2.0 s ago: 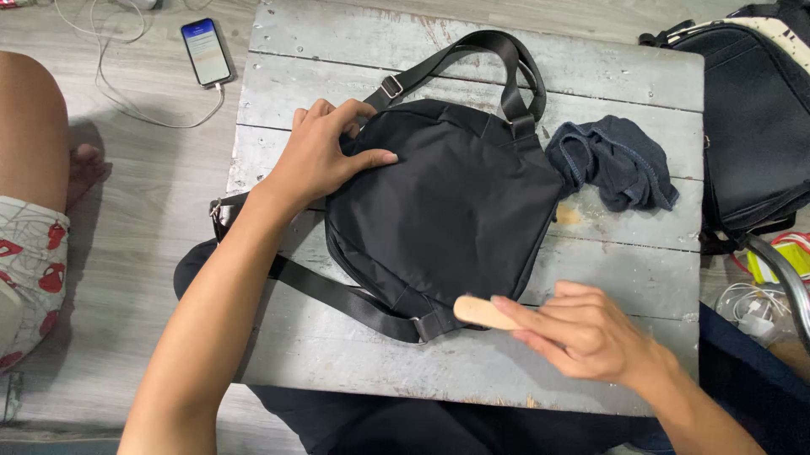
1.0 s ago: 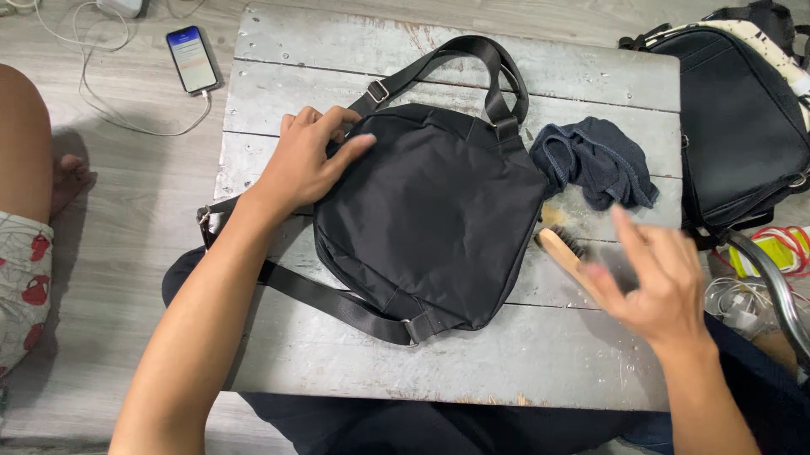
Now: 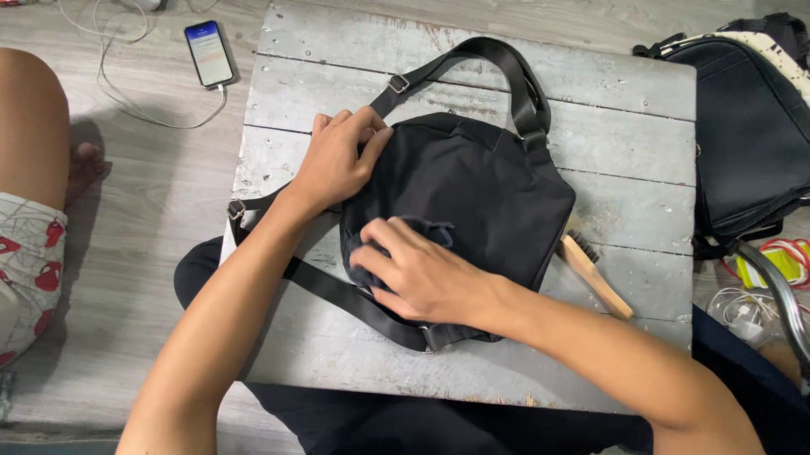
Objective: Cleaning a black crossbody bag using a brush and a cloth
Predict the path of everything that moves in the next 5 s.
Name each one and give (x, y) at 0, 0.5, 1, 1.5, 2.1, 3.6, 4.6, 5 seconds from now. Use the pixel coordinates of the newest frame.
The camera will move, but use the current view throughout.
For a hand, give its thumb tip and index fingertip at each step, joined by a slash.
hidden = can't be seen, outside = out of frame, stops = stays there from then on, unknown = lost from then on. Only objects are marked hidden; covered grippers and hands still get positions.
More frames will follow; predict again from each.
dark blue-grey cloth: (399, 253) (448, 306) (424, 226) (441, 276) (425, 284) (602, 137) (438, 266) (493, 213)
left hand: (386, 132)/(380, 136) (403, 150)/(385, 135) (406, 156)/(387, 139) stops
right hand: (373, 288)/(361, 261) (453, 306)/(436, 291) (430, 218)/(420, 198) (448, 284)/(432, 259) (438, 274)/(425, 253) (589, 117)/(629, 134) (395, 289)/(393, 265) (465, 233)/(470, 212)

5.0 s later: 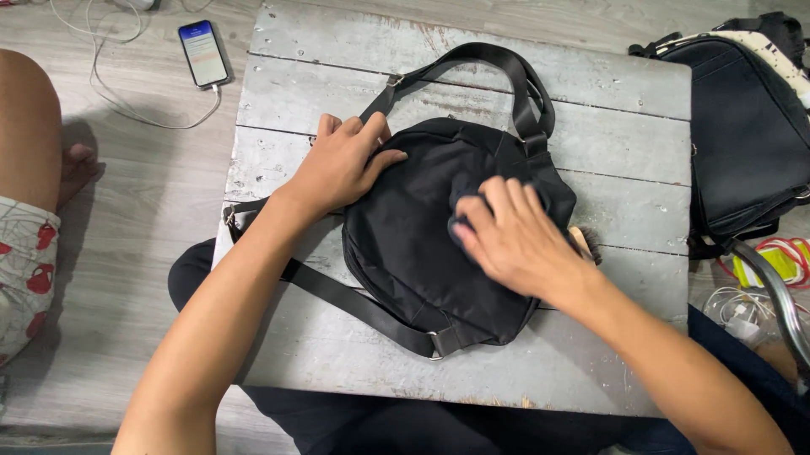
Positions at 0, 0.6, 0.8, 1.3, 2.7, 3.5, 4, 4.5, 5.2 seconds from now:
black crossbody bag: (454, 229) (457, 230) (454, 221) (419, 163) (444, 154) stops
wooden-handled brush: (583, 250) (583, 250) (583, 250) (612, 229) (473, 269) (480, 270) (523, 225) (545, 213) (506, 238)
dark blue-grey cloth: (487, 209) (633, 165) (652, 177) stops
left hand: (403, 154)/(384, 139) (457, 267)/(481, 214) (451, 248)/(467, 178) (422, 178)/(395, 123) (442, 239)/(450, 169) stops
right hand: (460, 230)/(465, 209) (599, 175)/(625, 138) (583, 194)/(635, 194) (590, 219)/(615, 226) (463, 272)/(450, 235) (474, 279)/(463, 242) (520, 227)/(514, 193) (542, 221)/(539, 185) (504, 240)/(492, 212)

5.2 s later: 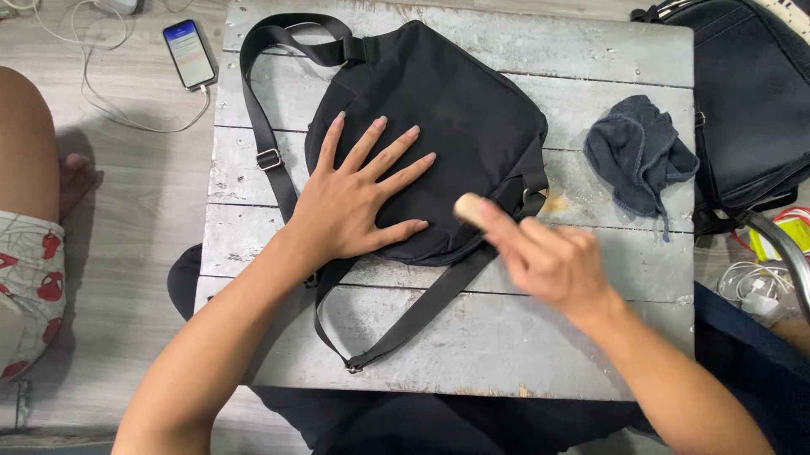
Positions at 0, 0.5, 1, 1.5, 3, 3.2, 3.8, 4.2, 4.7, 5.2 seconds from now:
wooden-handled brush: (491, 225) (529, 196) (499, 226) (461, 265) (512, 214) (481, 241) (524, 205) (523, 202) (476, 248) (458, 271)
right hand: (492, 228)/(476, 199) (529, 206)/(519, 170) (499, 228)/(479, 202) (461, 272)/(437, 248) (502, 217)/(490, 186) (473, 245)/(457, 218) (517, 210)/(511, 175) (519, 209)/(515, 174) (470, 252)/(454, 226) (455, 275)/(434, 252)

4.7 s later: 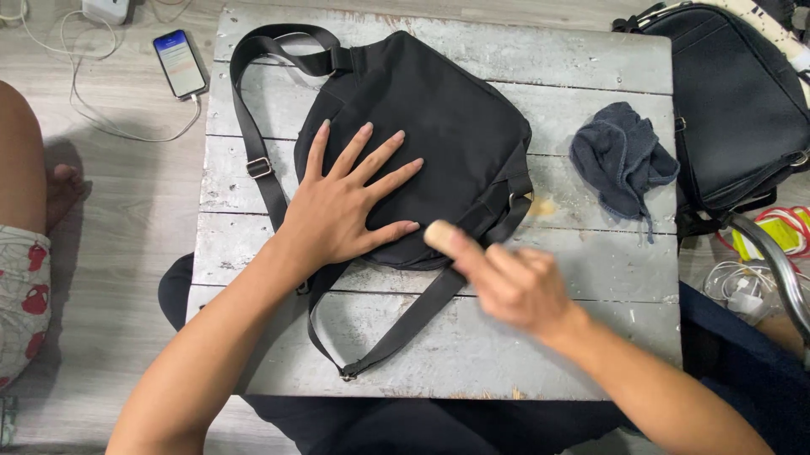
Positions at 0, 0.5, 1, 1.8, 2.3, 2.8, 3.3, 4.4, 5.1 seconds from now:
black crossbody bag: (411, 149) (411, 150) (409, 153) (433, 164) (413, 155) (408, 151) (412, 152) (405, 154) (400, 164)
wooden-handled brush: (463, 253) (446, 275) (466, 280) (555, 192) (555, 192) (555, 192) (555, 192) (555, 192) (557, 181)
dark blue-grey cloth: (621, 158) (621, 158) (621, 158) (630, 169) (457, 239) (471, 229) (504, 200) (439, 264) (622, 158)
left hand: (415, 227)/(417, 162) (415, 228)/(417, 163) (415, 230)/(417, 166) (380, 155)/(367, 111) (414, 205)/(415, 156) (418, 209)/(420, 154) (421, 208)/(423, 153) (419, 206)/(418, 149) (328, 167)/(290, 194)
right hand: (459, 257)/(442, 231) (445, 280)/(423, 257) (453, 289)/(430, 263) (589, 178)/(650, 126) (439, 263)/(433, 238) (448, 235)/(453, 218) (492, 207)/(489, 187) (431, 288)/(416, 260) (556, 195)/(584, 211)

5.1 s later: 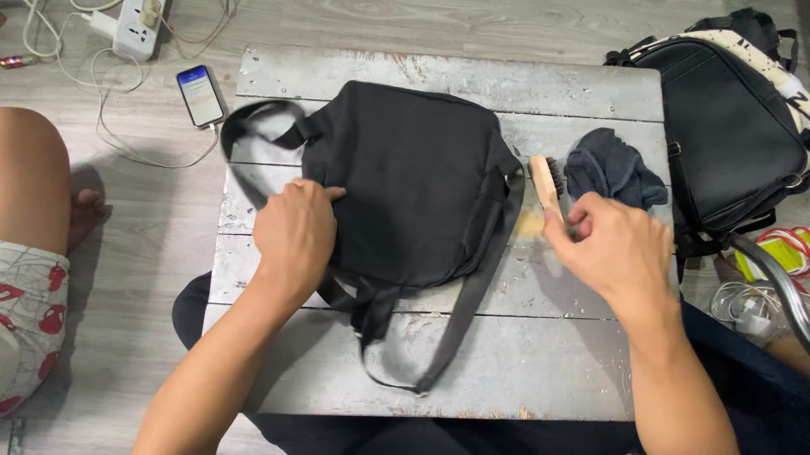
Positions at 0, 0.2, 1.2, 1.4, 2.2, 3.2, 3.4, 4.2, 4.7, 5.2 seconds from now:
black crossbody bag: (405, 185) (406, 187) (375, 181) (368, 180) (372, 185) (376, 169) (375, 171) (374, 171) (376, 171) (385, 168)
wooden-handled brush: (551, 198) (551, 203) (610, 155) (571, 164) (452, 276) (428, 245) (449, 224) (487, 200) (454, 237) (415, 279)
left hand: (337, 187)/(301, 212) (341, 199)/(304, 233) (305, 192)/(252, 212) (360, 195)/(317, 170) (410, 287)/(417, 207) (372, 194)/(385, 161) (380, 206)/(385, 164) (384, 205)/(388, 163) (384, 205)/(388, 164) (387, 196)/(388, 169)
right hand: (553, 213)/(581, 228) (547, 227)/(574, 216) (617, 175)/(616, 159) (585, 193)/(582, 178) (449, 285)/(457, 271) (440, 255)/(435, 222) (467, 233)/(464, 201) (493, 214)/(499, 182) (463, 252)/(465, 218) (426, 296)/(406, 269)

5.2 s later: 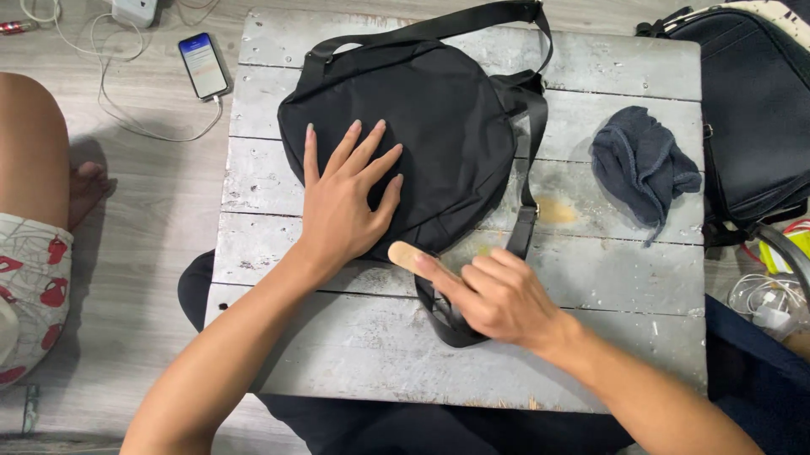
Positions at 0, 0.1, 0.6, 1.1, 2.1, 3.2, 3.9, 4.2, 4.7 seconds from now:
wooden-handled brush: (430, 270) (458, 231) (456, 252) (456, 238) (498, 197) (488, 213) (515, 185) (514, 187) (482, 212)
right hand: (437, 283)/(418, 255) (469, 243)/(454, 216) (472, 273)/(451, 245) (463, 251)/(445, 219) (502, 206)/(486, 169) (496, 219)/(475, 187) (521, 201)/(509, 164) (523, 196)/(502, 162) (486, 223)/(470, 188)

